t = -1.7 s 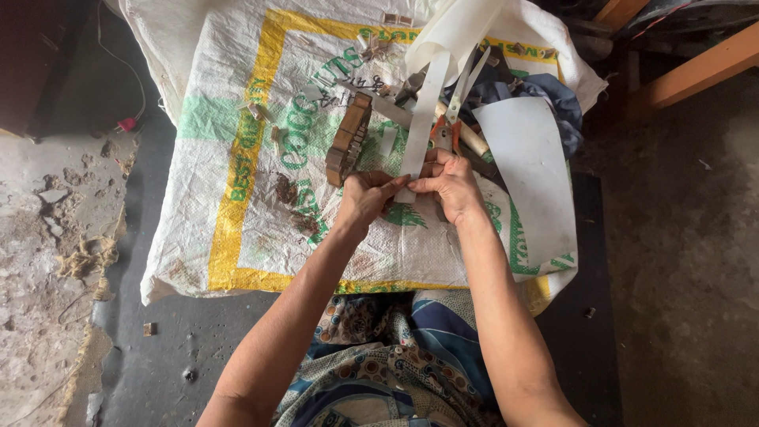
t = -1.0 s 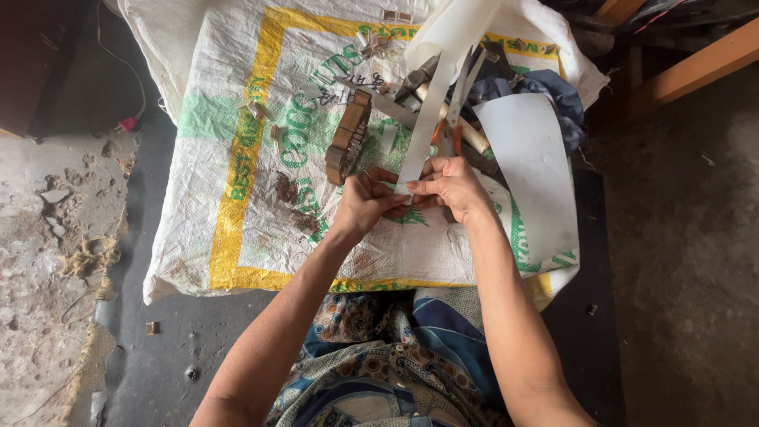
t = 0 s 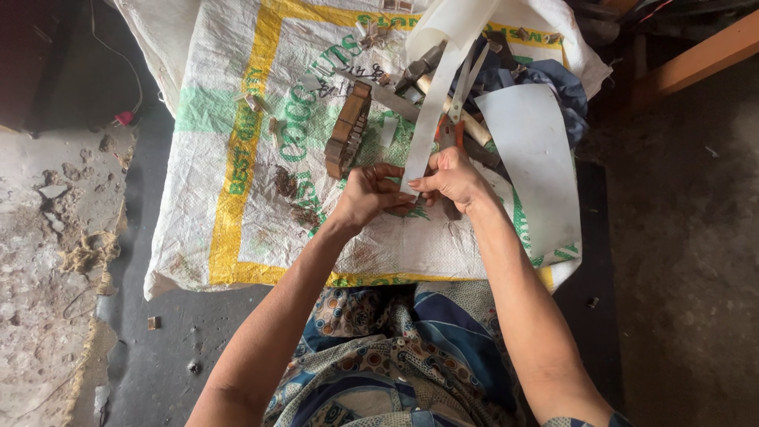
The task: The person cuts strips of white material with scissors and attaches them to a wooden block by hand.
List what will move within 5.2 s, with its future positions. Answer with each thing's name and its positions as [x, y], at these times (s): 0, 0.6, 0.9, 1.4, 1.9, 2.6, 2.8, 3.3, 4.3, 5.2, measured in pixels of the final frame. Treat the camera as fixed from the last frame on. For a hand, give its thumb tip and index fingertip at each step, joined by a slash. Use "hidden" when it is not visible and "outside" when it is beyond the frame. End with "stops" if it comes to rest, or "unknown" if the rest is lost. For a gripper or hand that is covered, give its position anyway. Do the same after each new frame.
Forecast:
orange-handled scissors: [455, 111] [455, 111] [455, 111] [455, 111] [455, 111] [451, 119] [452, 118] [455, 124] [480, 84] [465, 107]
long white strip: [429, 115] [426, 116] [425, 116] [419, 116] [418, 114] [398, 118] [399, 116] [403, 112] [416, 117] [401, 144]
left hand: [406, 197]/[407, 176] [394, 171]/[403, 180] [402, 187]/[404, 180] [405, 189]/[402, 180] [405, 187]/[401, 183] [407, 182]/[401, 184] [403, 182]/[397, 181] [406, 183]/[400, 180] [399, 189]/[396, 184] [389, 207]/[390, 201]
right hand: [410, 184]/[411, 176] [408, 181]/[406, 178] [408, 180]/[406, 178] [404, 178]/[406, 180] [410, 183]/[418, 189] [438, 149]/[453, 146] [433, 158]/[457, 131] [448, 178]/[470, 148] [473, 169]/[463, 110] [402, 206]/[401, 205]

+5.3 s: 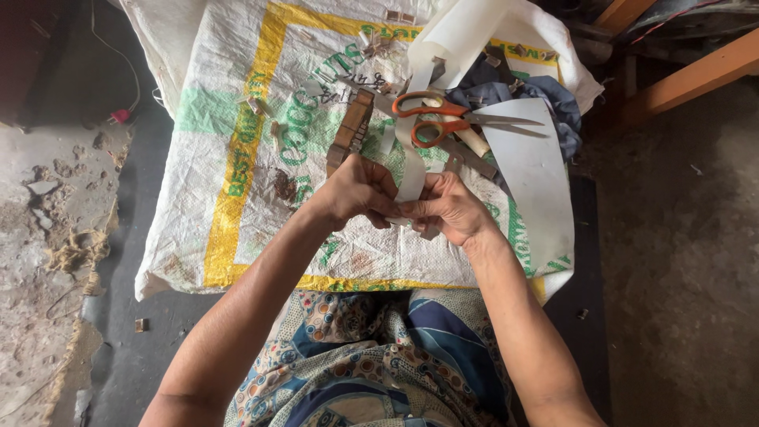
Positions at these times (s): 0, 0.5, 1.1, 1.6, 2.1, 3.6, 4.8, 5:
orange-handled scissors: [464, 117] [464, 117] [464, 117] [464, 117] [464, 117] [468, 113] [442, 165] [450, 170]
long white strip: [408, 148] [443, 114] [442, 111] [434, 114] [436, 114] [433, 115] [477, 108] [488, 111]
left hand: [397, 209]/[396, 202] [416, 146]/[415, 130] [421, 139]/[422, 143] [413, 155]/[411, 152] [410, 156]/[411, 156] [404, 155]/[404, 156] [406, 144]/[403, 153] [411, 143]/[408, 150]
right hand: [404, 210]/[401, 201] [436, 148]/[435, 140] [435, 140]/[434, 132] [423, 153]/[423, 143] [421, 156]/[422, 150] [469, 134]/[475, 110] [421, 209]/[446, 186] [422, 208]/[452, 187]

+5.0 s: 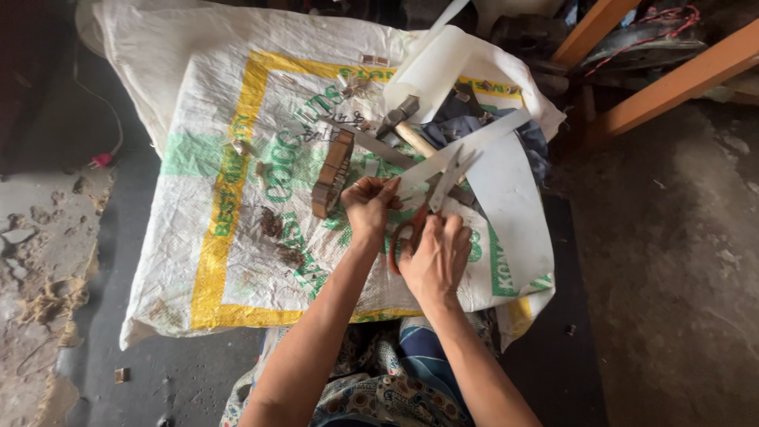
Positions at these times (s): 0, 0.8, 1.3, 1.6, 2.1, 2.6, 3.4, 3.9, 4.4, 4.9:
orange-handled scissors: [433, 204] [434, 214] [440, 243] [429, 232] [426, 217] [428, 216] [429, 216] [428, 218] stops
long white strip: [463, 147] [460, 143] [456, 142] [461, 145] [467, 153] [468, 154] [468, 155] [469, 157] [474, 161] [476, 163]
right hand: [408, 240]/[435, 218] [433, 266]/[453, 214] [466, 294]/[450, 259] [444, 269]/[438, 254] [450, 251]/[431, 229] [449, 234]/[431, 227] [452, 239]/[432, 228] [446, 240]/[429, 231] [441, 249]/[426, 238] [437, 243]/[424, 238]

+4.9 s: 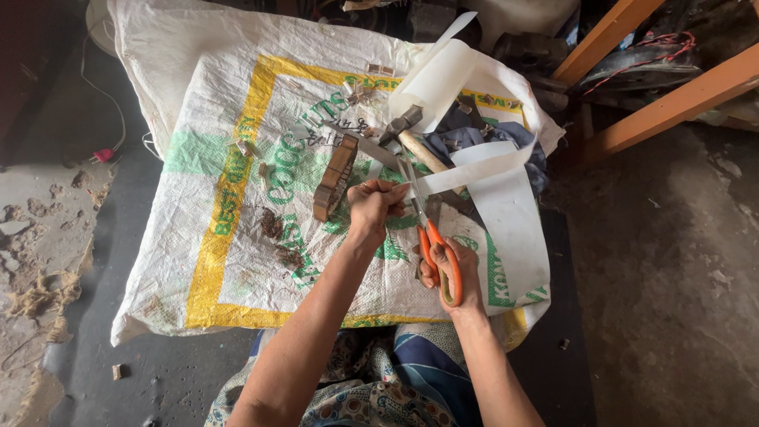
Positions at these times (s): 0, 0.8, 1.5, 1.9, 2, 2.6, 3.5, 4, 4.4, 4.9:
orange-handled scissors: [423, 222] [405, 220] [399, 228] [399, 228] [399, 228] [399, 228] [399, 228] [398, 228] [400, 238] [452, 258]
long white strip: [478, 170] [473, 174] [480, 183] [477, 178] [475, 174] [476, 164] [466, 157] [451, 163] stops
small white piece: hidden hidden [378, 200] [379, 203] [385, 197] [399, 197] hidden hidden hidden [385, 173]
left hand: [401, 186]/[399, 188] [386, 190]/[385, 196] [376, 204]/[374, 188] [379, 209]/[371, 185] [387, 202]/[381, 190] [395, 205]/[390, 207] [395, 201]/[388, 201] [390, 198]/[385, 197] stops
right hand: [438, 246]/[424, 241] [406, 251]/[419, 242] [427, 197]/[428, 181] [431, 185]/[429, 179] [428, 185]/[423, 179] [422, 188]/[420, 183] [420, 174]/[419, 162] [429, 270]/[425, 237] [431, 277]/[420, 249] [471, 300]/[465, 264]

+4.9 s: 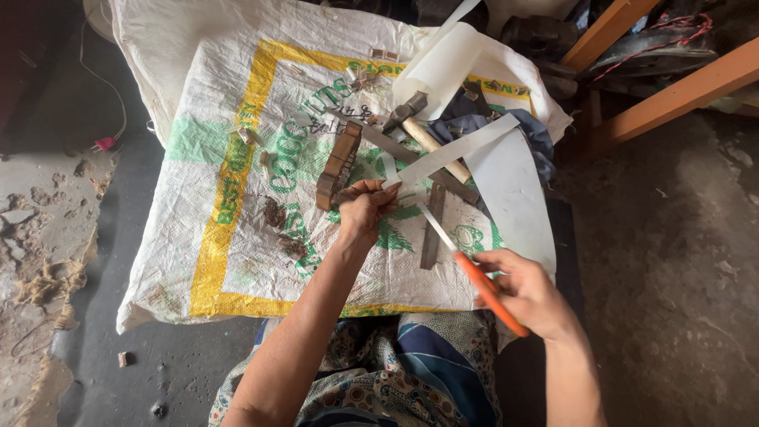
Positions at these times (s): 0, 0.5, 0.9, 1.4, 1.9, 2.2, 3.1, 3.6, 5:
orange-handled scissors: [455, 251] [428, 217] [427, 211] [426, 211] [426, 211] [428, 212] [426, 215] [423, 211] [457, 185]
right hand: [475, 295]/[469, 257] [483, 268]/[439, 237] [459, 240]/[434, 224] [461, 236]/[432, 224] [463, 237]/[432, 224] [459, 237]/[432, 227] [445, 238]/[434, 233] [440, 237]/[432, 233] [455, 217]/[457, 199]

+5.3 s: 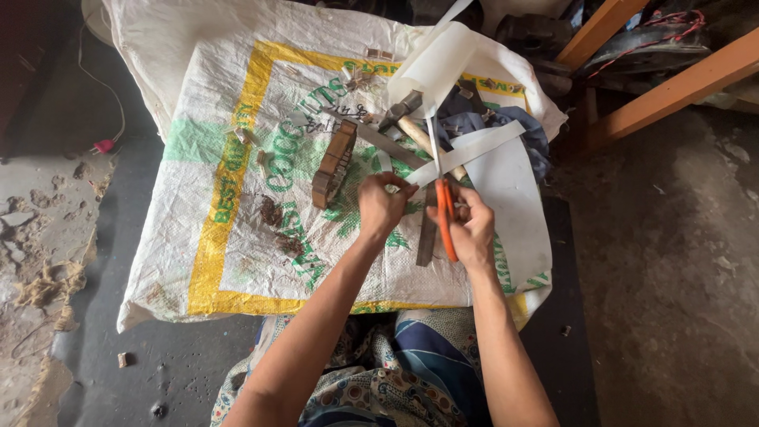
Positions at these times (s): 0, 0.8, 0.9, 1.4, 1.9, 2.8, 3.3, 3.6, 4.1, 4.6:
orange-handled scissors: [440, 176] [449, 154] [457, 152] [449, 153] [449, 153] [416, 166] stops
left hand: [411, 189]/[407, 190] [410, 182]/[409, 182] [405, 177]/[403, 178] [397, 180]/[395, 182] [399, 181]/[393, 180] [396, 184]/[395, 180] [394, 179]/[394, 179] [400, 183]/[397, 175] [399, 183]/[397, 182] [398, 182]/[396, 182]
right hand: [436, 211]/[443, 188] [450, 181]/[439, 166] [461, 175]/[446, 158] [457, 180]/[441, 160] [459, 182]/[442, 161] [419, 198]/[417, 181] stops

